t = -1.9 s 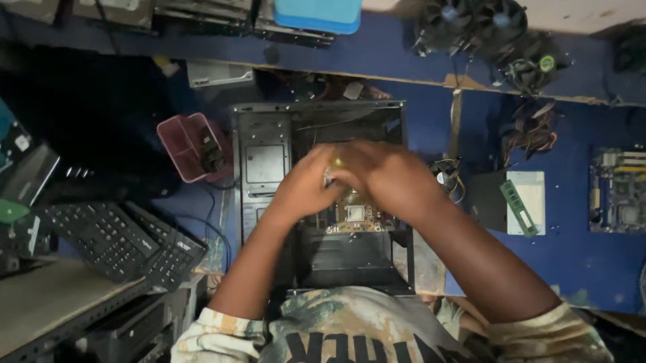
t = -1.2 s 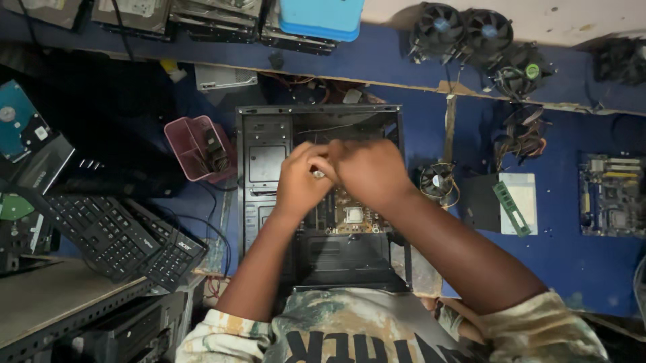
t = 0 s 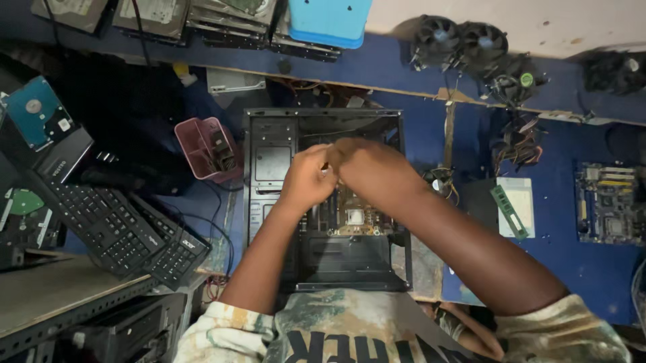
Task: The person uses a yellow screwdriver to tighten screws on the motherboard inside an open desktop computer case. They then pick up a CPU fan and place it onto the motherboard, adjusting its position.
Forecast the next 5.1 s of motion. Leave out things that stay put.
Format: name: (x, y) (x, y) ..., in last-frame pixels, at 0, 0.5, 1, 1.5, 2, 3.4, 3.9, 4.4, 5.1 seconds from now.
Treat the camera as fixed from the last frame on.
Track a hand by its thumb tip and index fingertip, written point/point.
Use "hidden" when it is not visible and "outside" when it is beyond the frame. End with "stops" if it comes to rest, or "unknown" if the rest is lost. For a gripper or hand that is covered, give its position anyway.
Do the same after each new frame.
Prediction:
yellow screwdriver: (330, 165) (334, 171) (333, 174) (333, 175) (333, 176) (292, 229) (291, 230) (296, 239) (300, 240)
left hand: (329, 173)/(336, 164) (342, 176)/(342, 171) (342, 171)/(344, 163) (341, 176)/(340, 155) (346, 180)/(346, 168) (291, 224)/(289, 217) (287, 225)/(288, 220) (290, 233)/(290, 230) (297, 233)/(296, 230)
right hand: (347, 170)/(343, 159) (328, 159)/(350, 157) (330, 166)/(353, 160) (333, 182)/(331, 153) (338, 175)/(350, 166) (342, 201)/(328, 175) (334, 223)/(325, 192) (330, 220)/(328, 201) (338, 179)/(335, 181)

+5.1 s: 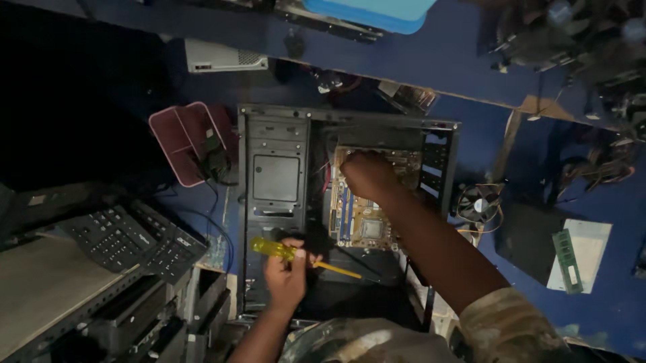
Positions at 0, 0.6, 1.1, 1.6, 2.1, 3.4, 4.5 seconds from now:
yellow screwdriver: (305, 259) (304, 258) (307, 256) (307, 261) (306, 261) (310, 249) (328, 235)
left hand: (302, 252)/(302, 244) (302, 250)/(302, 243) (305, 248)/(305, 240) (304, 253)/(304, 247) (303, 258)/(303, 251) (304, 232)/(304, 231) (319, 220)/(319, 214)
right hand: (359, 179)/(355, 180) (357, 172)/(352, 170) (353, 182)/(355, 178) (373, 146)/(366, 136) (365, 155)/(357, 141) (396, 283)/(397, 282) outside

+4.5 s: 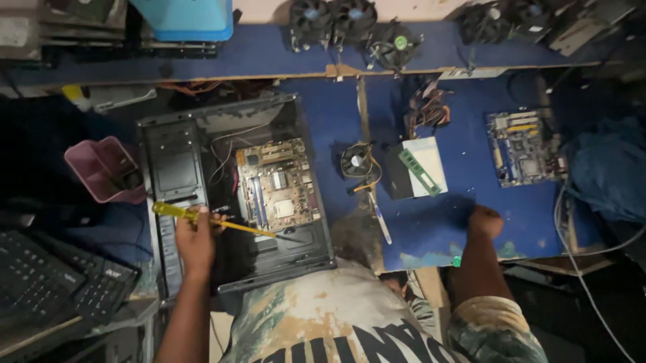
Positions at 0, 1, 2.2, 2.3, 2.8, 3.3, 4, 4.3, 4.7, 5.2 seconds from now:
yellow screwdriver: (214, 221) (218, 261) (328, 198) (324, 195) (327, 209) (327, 209) hidden hidden hidden hidden
black CPU fan with heatsink: (356, 161) (356, 161) (356, 161) (356, 161) (356, 161) (348, 159) (275, 217) (253, 216) (260, 217) (264, 214)
left hand: (202, 210)/(205, 209) (244, 237)/(240, 237) (238, 248)/(232, 236) (239, 248)/(233, 235) (238, 243)/(235, 234) (240, 242)/(234, 232) (244, 227)/(247, 209) (236, 211)/(259, 198) (231, 208)/(265, 197) (231, 207)/(265, 197)
right hand: (478, 189)/(483, 197) (357, 231)/(353, 233) (338, 235)/(339, 209) (336, 235)/(337, 209) (341, 208)/(350, 190) (346, 168)/(343, 146) (280, 238)/(275, 190) (255, 248)/(260, 196) (265, 249)/(272, 209) (269, 250)/(277, 228)

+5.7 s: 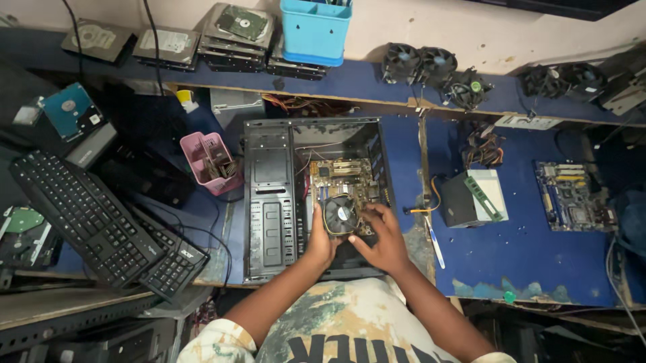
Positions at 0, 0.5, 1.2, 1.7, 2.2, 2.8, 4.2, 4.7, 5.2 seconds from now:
black CPU fan with heatsink: (341, 215) (341, 214) (342, 214) (342, 212) (341, 213) (339, 213) (341, 213) (339, 213) (327, 211)
left hand: (315, 207)/(343, 202) (315, 205)/(341, 200) (317, 205)/(342, 200) (317, 203)/(342, 200) (315, 204)/(342, 199) (314, 206)/(340, 200) (315, 206)/(340, 202) (313, 206)/(335, 201) (301, 211)/(326, 203)
right hand: (352, 238)/(362, 212) (349, 239)/(360, 210) (349, 239)/(359, 207) (350, 240)/(360, 207) (353, 235)/(362, 208) (356, 238)/(367, 226) (351, 242)/(360, 209) (360, 240)/(373, 233) (391, 216)/(393, 213)

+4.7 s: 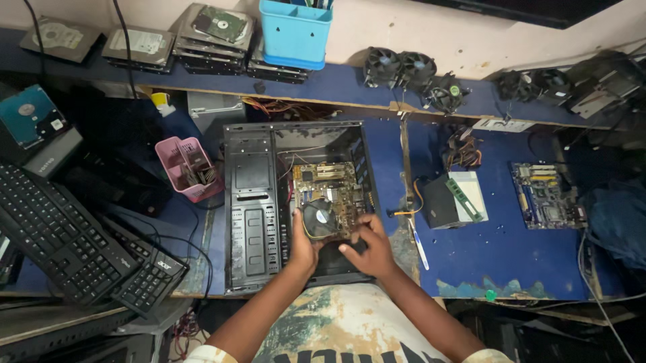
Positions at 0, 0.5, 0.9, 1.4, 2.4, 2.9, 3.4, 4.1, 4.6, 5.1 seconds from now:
black CPU fan with heatsink: (320, 218) (308, 216) (303, 216) (303, 216) (296, 215) (307, 216) (336, 229) (357, 226) (355, 225) (347, 231)
left hand: (294, 211)/(316, 205) (281, 216)/(307, 208) (278, 218)/(300, 208) (277, 218)/(301, 208) (276, 218)/(285, 210) (278, 219)/(300, 209) (310, 220)/(330, 208) (329, 225)/(340, 210) (332, 225)/(340, 209) (330, 223)/(334, 210)
right hand: (341, 245)/(354, 238) (372, 219)/(374, 217) (376, 219)/(377, 216) (375, 219)/(377, 214) (375, 219)/(377, 215) (353, 228)/(364, 215) (327, 259)/(350, 205) (377, 235)/(354, 222) (372, 236)/(353, 217) (359, 245)/(356, 213)

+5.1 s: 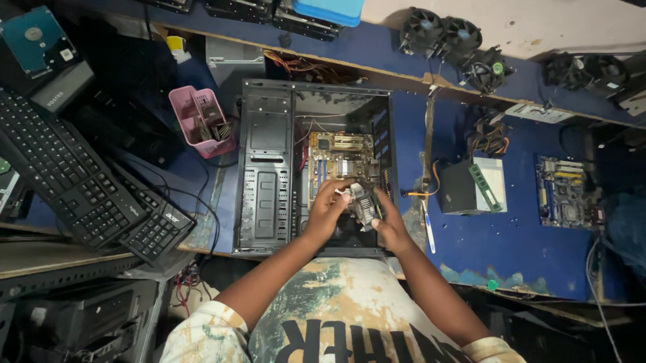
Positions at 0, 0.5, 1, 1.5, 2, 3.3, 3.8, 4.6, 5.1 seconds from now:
black CPU fan with heatsink: (363, 206) (361, 205) (353, 203) (346, 203) stops
left hand: (348, 196)/(352, 183) (343, 194)/(351, 183) (334, 192)/(345, 181) (327, 190)/(338, 181) (316, 191)/(326, 184) (317, 190)/(329, 182) (317, 188)/(333, 183) (312, 189)/(329, 182) (309, 192)/(326, 183)
right hand: (373, 222)/(374, 188) (371, 222)/(373, 189) (353, 226)/(363, 184) (344, 229)/(359, 183) (342, 232)/(355, 182) (337, 234)/(353, 182) (337, 233)/(353, 183) (342, 231)/(355, 184) (343, 232)/(356, 184)

